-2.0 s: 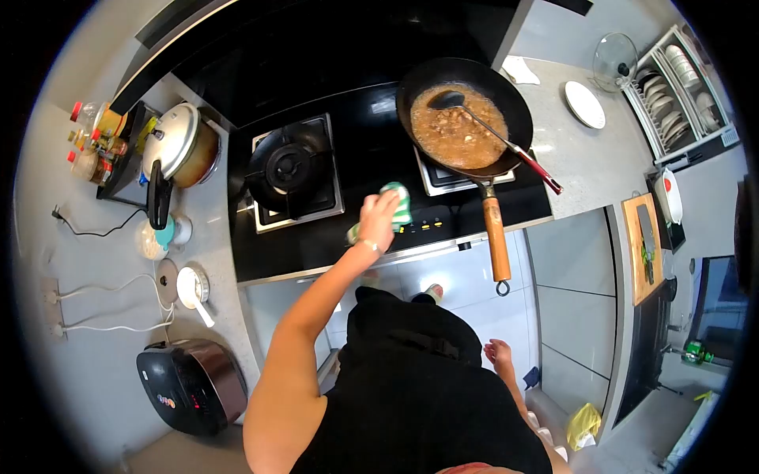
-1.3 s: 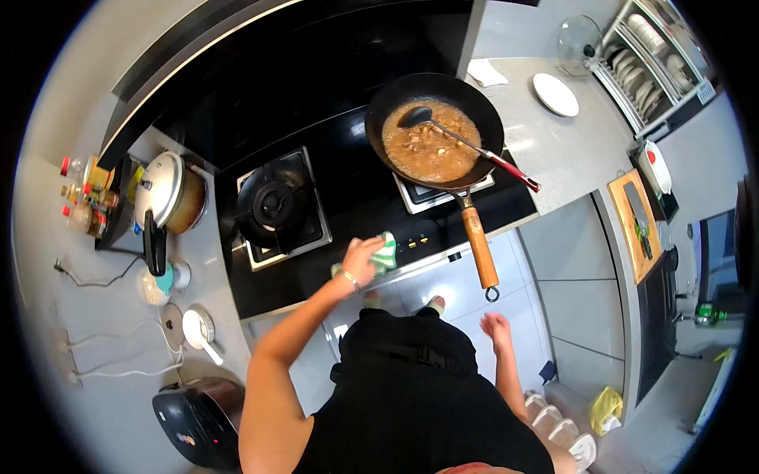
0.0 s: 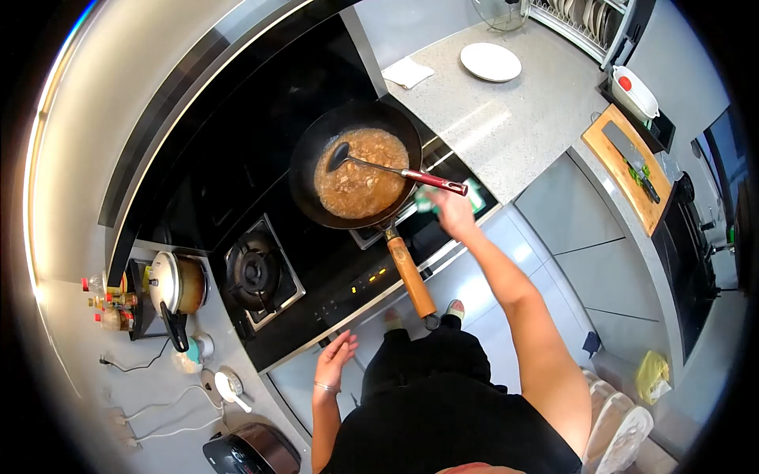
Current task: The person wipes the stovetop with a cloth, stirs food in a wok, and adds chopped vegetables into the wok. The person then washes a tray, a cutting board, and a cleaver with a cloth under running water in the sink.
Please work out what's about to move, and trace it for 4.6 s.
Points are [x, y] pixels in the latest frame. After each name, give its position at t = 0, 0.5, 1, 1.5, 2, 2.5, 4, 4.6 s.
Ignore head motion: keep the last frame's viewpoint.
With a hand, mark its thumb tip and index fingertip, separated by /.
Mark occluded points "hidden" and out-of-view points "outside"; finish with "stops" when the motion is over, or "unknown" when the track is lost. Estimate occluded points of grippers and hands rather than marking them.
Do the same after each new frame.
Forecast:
green and white striped cloth: [451, 197] [458, 214] [455, 234] [514, 148] [519, 125] [516, 111] [514, 171] [506, 127]
left hand: [345, 344]/[347, 333] [365, 351]/[368, 342] [395, 306]/[400, 299] [435, 331]/[433, 329] [473, 318]/[465, 314] [464, 304]/[455, 300] [376, 281]/[364, 308] [380, 283]/[387, 287]
right hand: [443, 205]/[432, 194] [448, 229]/[443, 208] [452, 250]/[440, 234] [511, 152]/[502, 147] [516, 136]/[512, 120] [512, 119]/[509, 105] [518, 181]/[506, 169] [499, 133]/[494, 121]

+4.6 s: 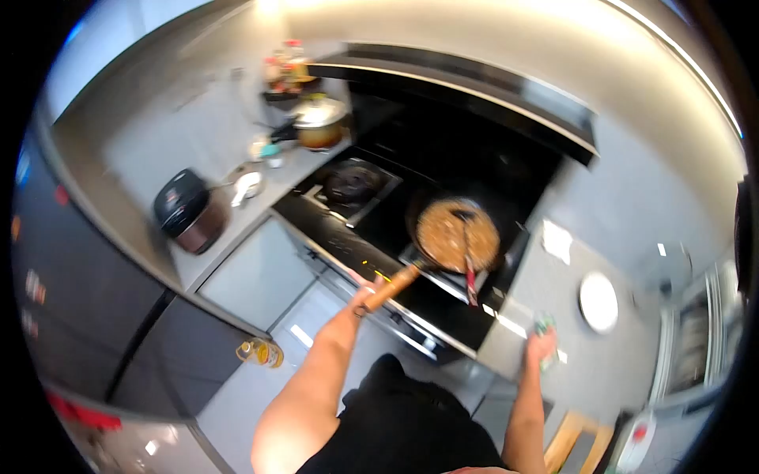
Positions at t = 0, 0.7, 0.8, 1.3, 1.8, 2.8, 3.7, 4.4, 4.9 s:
green and white striped cloth: [546, 338] [560, 332] [528, 311] [522, 287] [532, 244] [549, 325] [571, 356] [558, 345] [504, 338]
left hand: [378, 281]/[375, 290] [382, 278]/[380, 293] [384, 279]/[382, 294] [378, 279]/[375, 294] [372, 271]/[368, 283] [374, 276]/[366, 284] [374, 275]/[363, 281] stops
right hand: [538, 333]/[547, 326] [550, 327]/[562, 325] [519, 314]/[529, 305] [518, 298]/[517, 280] [525, 248]/[527, 234] [547, 332]/[556, 323] [565, 361]/[577, 359] [560, 341]/[565, 339] [506, 337]/[514, 330]

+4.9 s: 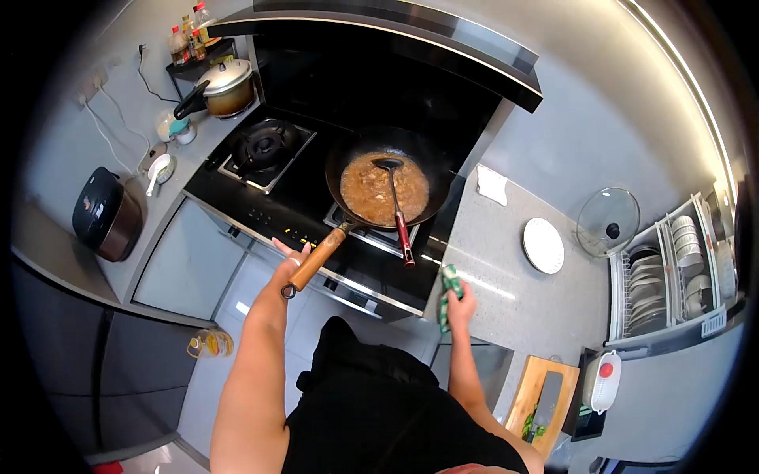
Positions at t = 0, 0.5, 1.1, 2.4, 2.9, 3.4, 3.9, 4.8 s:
green and white striped cloth: [449, 293] [505, 297] [493, 294] [415, 283] [521, 301] [462, 275] [460, 272] [435, 284]
left hand: [301, 248]/[287, 253] [304, 247]/[286, 252] [307, 249]/[286, 253] [304, 247]/[276, 249] [306, 245]/[276, 246] stops
right hand: [452, 291]/[459, 282] [495, 302]/[508, 296] [509, 291]/[513, 289] [426, 290]/[429, 280] [522, 310]/[531, 310] [477, 277]/[477, 268] [458, 287]/[465, 279] [441, 295]/[444, 285]

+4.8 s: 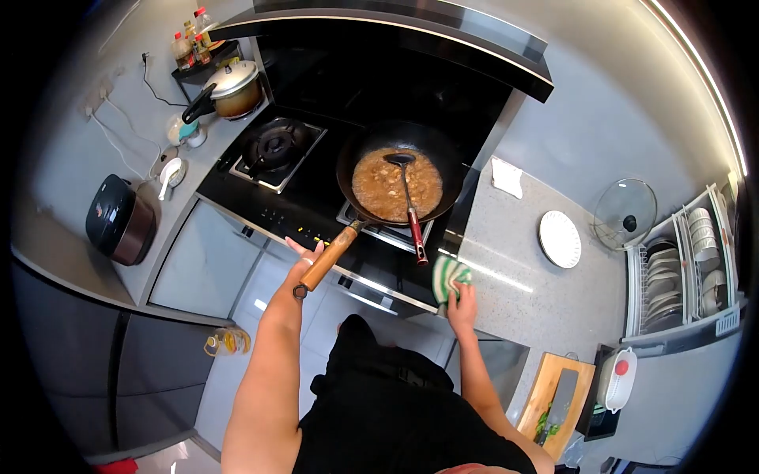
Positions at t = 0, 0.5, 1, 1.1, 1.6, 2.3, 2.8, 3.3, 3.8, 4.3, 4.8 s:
green and white striped cloth: [449, 281] [540, 296] [492, 274] [519, 273] [443, 265] [477, 270] [492, 283] [470, 256] [482, 226] [502, 240] [440, 263]
left hand: [321, 245]/[284, 244] [321, 246]/[285, 245] [320, 246]/[283, 245] [320, 243]/[283, 242] [320, 245]/[284, 243] [300, 255]/[295, 257] [345, 271]/[345, 278] [360, 268]/[356, 278] [377, 279]/[369, 283] [374, 280]/[361, 281] [373, 273]/[358, 280]
right hand: [456, 292]/[459, 282] [534, 300]/[542, 298] [499, 276]/[504, 267] [520, 279]/[528, 273] [447, 285]/[448, 271] [472, 281]/[482, 275] [494, 291]/[501, 287] [478, 264]/[483, 256] [481, 239]/[481, 226] [509, 252]/[511, 242] [450, 278]/[449, 266]

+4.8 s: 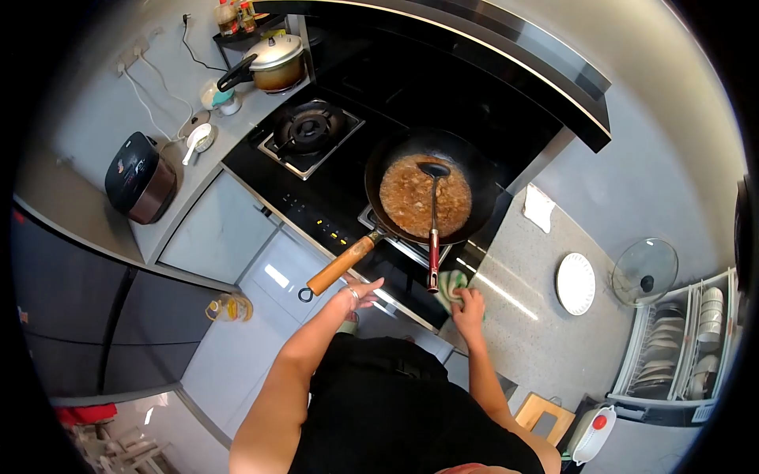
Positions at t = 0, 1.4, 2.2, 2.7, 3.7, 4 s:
green and white striped cloth: [452, 288] [508, 283] [498, 312] stops
spatula with red handle: [434, 224] [434, 224] [434, 224] [451, 212] [463, 239] [483, 190]
left hand: [383, 281]/[368, 283] [383, 281]/[358, 278] [326, 262]/[345, 274] [344, 261]/[363, 276] [349, 265]/[368, 281] [348, 265]/[367, 281]
right hand: [458, 304]/[460, 291] [499, 296]/[517, 285] [489, 291]/[496, 281] [462, 266]/[466, 240] [489, 286]/[488, 261] [521, 220]/[516, 204]

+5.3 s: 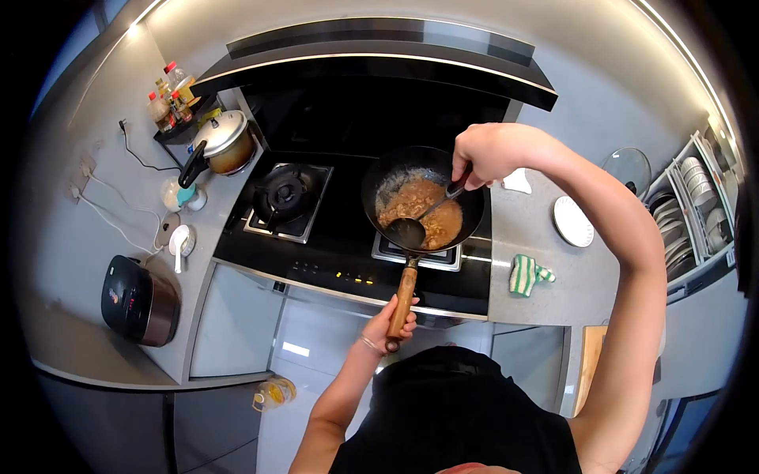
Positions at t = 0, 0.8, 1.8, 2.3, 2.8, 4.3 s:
spatula with red handle: [438, 203] [458, 204] [471, 187] [472, 201] stops
cleaver with black handle: [610, 356] [610, 356] [610, 356] [610, 356] [610, 356] [617, 425]
left hand: [396, 295]/[417, 300] [396, 295]/[419, 301] [389, 293]/[414, 299] [383, 295]/[408, 304] [392, 330]/[401, 330] [610, 391]/[621, 369]
right hand: [474, 185]/[463, 178] [504, 180]/[486, 174] [510, 201]/[496, 190] [538, 241]/[537, 230] [525, 351]/[525, 343] [584, 448]/[587, 445]

